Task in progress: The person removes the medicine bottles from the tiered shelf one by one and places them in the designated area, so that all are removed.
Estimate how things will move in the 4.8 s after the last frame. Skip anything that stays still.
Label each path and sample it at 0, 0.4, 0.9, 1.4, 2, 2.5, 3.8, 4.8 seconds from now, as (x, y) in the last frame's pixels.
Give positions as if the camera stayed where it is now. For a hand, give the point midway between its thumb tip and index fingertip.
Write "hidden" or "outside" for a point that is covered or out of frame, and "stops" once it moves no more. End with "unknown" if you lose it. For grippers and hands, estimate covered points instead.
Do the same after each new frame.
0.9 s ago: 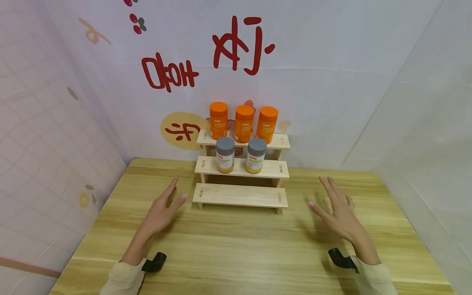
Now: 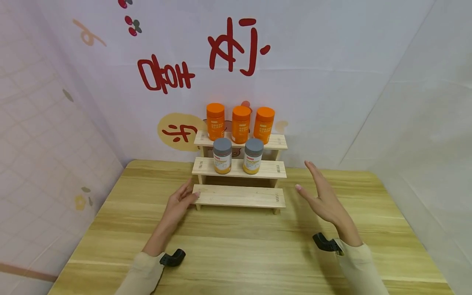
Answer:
orange medicine bottle: (263, 125) (263, 125) (263, 125) (263, 125) (263, 125) (263, 125) (269, 127) (290, 135)
right hand: (302, 175) (301, 167) (292, 155) (287, 141) unknown

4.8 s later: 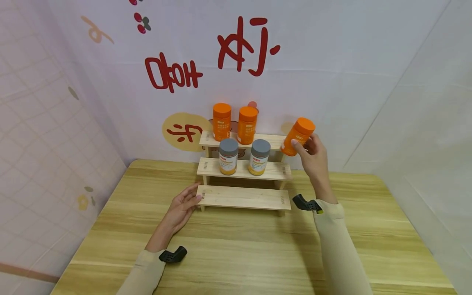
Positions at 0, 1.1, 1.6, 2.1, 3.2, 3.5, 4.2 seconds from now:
orange medicine bottle: (298, 137) (316, 156) (319, 165) (318, 171) (316, 178) stops
right hand: (297, 135) (315, 155) (318, 163) (317, 171) (316, 176) (318, 173) (325, 162)

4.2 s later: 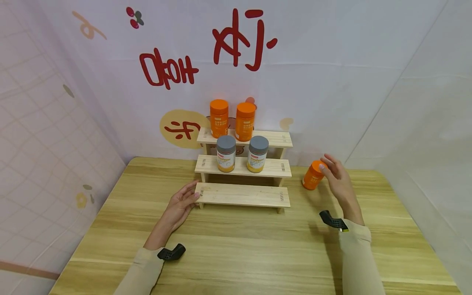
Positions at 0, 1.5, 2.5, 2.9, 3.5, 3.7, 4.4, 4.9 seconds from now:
right hand: (325, 159) (325, 155) (314, 152) (307, 147) (283, 139) (277, 135) (265, 120) (253, 111)

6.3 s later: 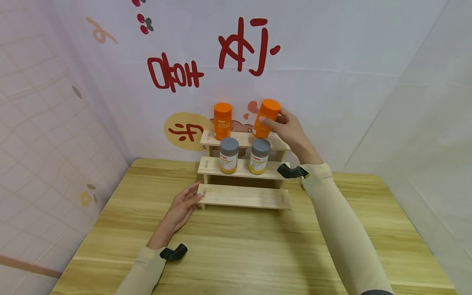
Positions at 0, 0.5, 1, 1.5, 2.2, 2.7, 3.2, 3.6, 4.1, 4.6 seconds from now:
orange medicine bottle: (266, 119) (280, 124) (288, 131) (295, 139) (300, 153) (302, 161) (312, 163) (321, 162) (331, 164) (342, 167)
right hand: (263, 112) (277, 118) (285, 125) (293, 134) (299, 149) (300, 158) (311, 158) (321, 157) (330, 160) (343, 162)

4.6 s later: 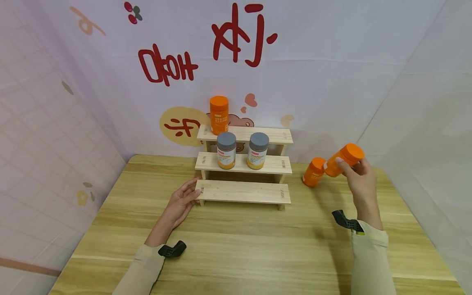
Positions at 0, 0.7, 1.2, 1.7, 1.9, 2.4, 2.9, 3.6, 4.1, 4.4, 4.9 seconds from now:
orange medicine bottle: (344, 161) (350, 165) (346, 169) (338, 175) (336, 175) stops
right hand: (344, 156) (351, 160) (345, 165) (340, 170) (338, 171) (339, 169) (344, 165) (348, 160) (351, 153) (345, 152) (336, 151)

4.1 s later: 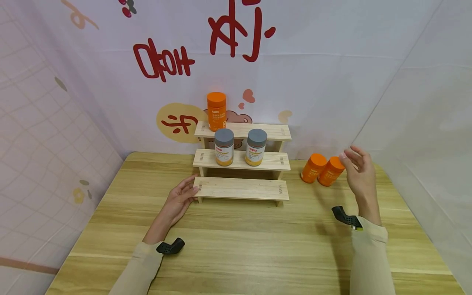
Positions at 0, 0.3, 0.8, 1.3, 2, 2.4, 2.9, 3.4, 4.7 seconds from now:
right hand: (349, 150) (344, 148) (335, 148) (322, 148) (307, 150) (305, 148) (294, 141) (284, 129) (253, 111)

